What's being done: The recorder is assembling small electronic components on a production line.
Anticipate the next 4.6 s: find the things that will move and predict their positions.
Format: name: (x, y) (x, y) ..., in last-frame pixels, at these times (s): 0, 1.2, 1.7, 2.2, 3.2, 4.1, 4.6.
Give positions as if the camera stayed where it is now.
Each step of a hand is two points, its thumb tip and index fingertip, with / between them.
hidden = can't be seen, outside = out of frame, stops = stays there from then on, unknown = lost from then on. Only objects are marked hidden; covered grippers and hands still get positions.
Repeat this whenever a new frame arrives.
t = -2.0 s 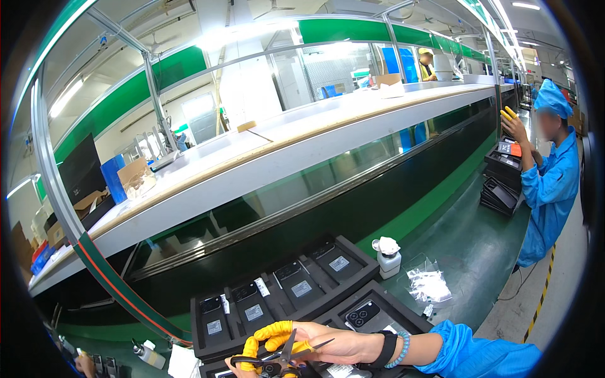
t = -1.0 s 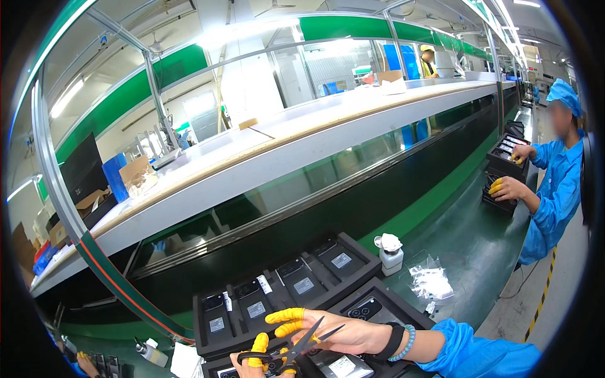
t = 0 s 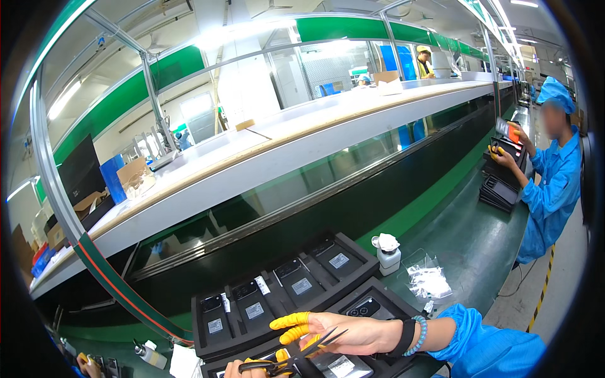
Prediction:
black-handled metal scissors: (295, 358) (288, 358) (283, 362) (282, 364) (281, 361) (283, 357) (265, 364)
left hand: (279, 361)/(267, 369) (279, 366)/(267, 367) (266, 356)/(254, 373) (265, 357)/(254, 371) (262, 356)/(257, 364) (277, 360)/(269, 353) (276, 353)/(243, 340)
right hand: (301, 341)/(278, 327) (297, 331)/(270, 323) (295, 330)/(270, 324) (294, 325)/(266, 329) (295, 320)/(265, 326) (286, 335)/(262, 325) (273, 355)/(255, 336)

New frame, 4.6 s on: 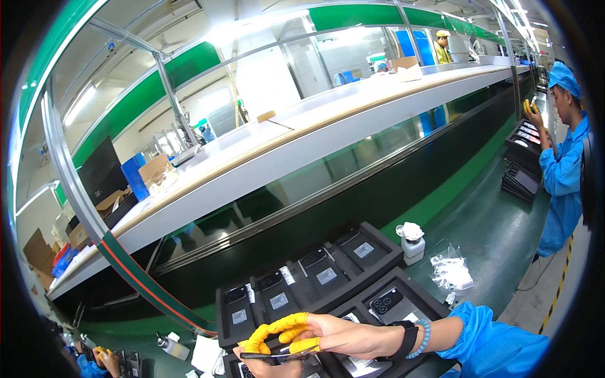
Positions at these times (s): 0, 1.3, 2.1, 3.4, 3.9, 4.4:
black-handled metal scissors: (286, 355) (297, 354) (346, 337) (375, 376) outside outside
left hand: (298, 344)/(266, 331) (294, 343)/(271, 331) (315, 352)/(311, 347) outside outside outside
right hand: (295, 346)/(278, 327) (299, 343)/(283, 326) (345, 332)/(319, 327) outside outside outside

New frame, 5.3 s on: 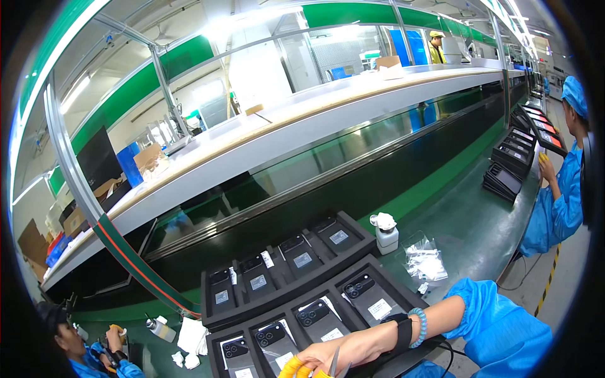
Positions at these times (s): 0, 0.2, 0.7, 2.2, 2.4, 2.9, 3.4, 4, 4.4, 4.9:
right hand: outside outside outside outside/(273, 372) outside/(270, 372) outside/(274, 372) outside/(276, 367) outside/(277, 370) stops

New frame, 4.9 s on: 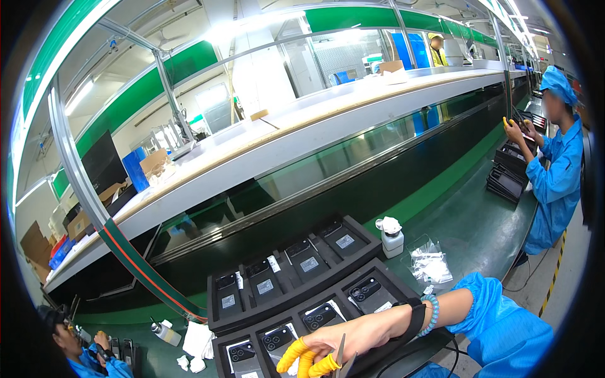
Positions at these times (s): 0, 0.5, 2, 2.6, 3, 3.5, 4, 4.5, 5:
black-handled metal scissors: (339, 371) (339, 371) (328, 370) (325, 369) (316, 369) (318, 370) (320, 371) (320, 369) (330, 368)
right hand: outside/(291, 373) outside/(289, 368) (316, 376)/(284, 367) (315, 375)/(277, 367) (306, 368)/(274, 369) (317, 372)/(273, 365) (310, 375)/(272, 369) (303, 368)/(275, 365) (316, 365)/(280, 356)

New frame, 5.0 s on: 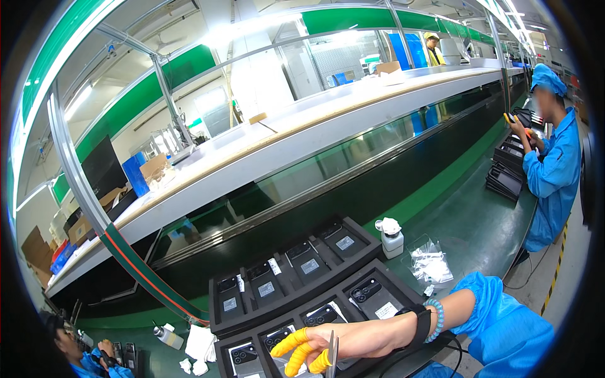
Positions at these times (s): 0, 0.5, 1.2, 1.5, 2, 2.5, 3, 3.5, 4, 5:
black-handled metal scissors: (331, 369) (331, 370) (267, 369) (244, 345) (290, 329) (301, 331) (298, 336) stops
left hand: outside outside outside (304, 367)/(284, 349) (296, 341)/(281, 332) (292, 344)/(279, 335) (287, 348)/(275, 334) (284, 347)/(271, 334) (286, 341)/(269, 336) (282, 328)/(270, 336)
right hand: (316, 366)/(281, 357) (325, 371)/(281, 360) (317, 342)/(283, 330) (332, 341)/(294, 312) (361, 338)/(317, 293) (373, 343)/(330, 315) (383, 329)/(345, 327) (375, 337)/(345, 329) (378, 345)/(343, 329) (379, 339)/(351, 333)

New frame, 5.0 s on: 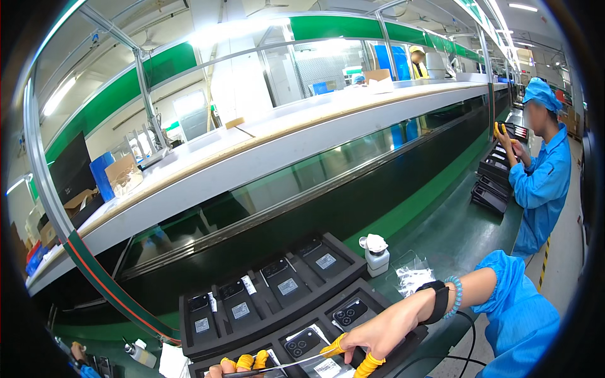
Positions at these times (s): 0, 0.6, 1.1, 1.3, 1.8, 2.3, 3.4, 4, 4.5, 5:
black-handled metal scissors: (277, 367) (288, 366) (285, 363) (282, 369) (268, 370) (263, 369) (272, 368) (256, 372) (218, 365) (232, 369)
left hand: (262, 357)/(249, 365) (273, 373)/(258, 367) (280, 375)/(264, 375) (270, 377)/(258, 377) (260, 377)/(248, 376) (259, 375)/(247, 375) (258, 372)/outside (254, 357)/(236, 373) (229, 356)/(223, 370) (251, 354)/(234, 367)
right hand: (372, 367)/(339, 360) outside/(334, 367) outside/(318, 366) outside/(308, 375) outside outside outside outside outside/(278, 372) outside/(285, 371)

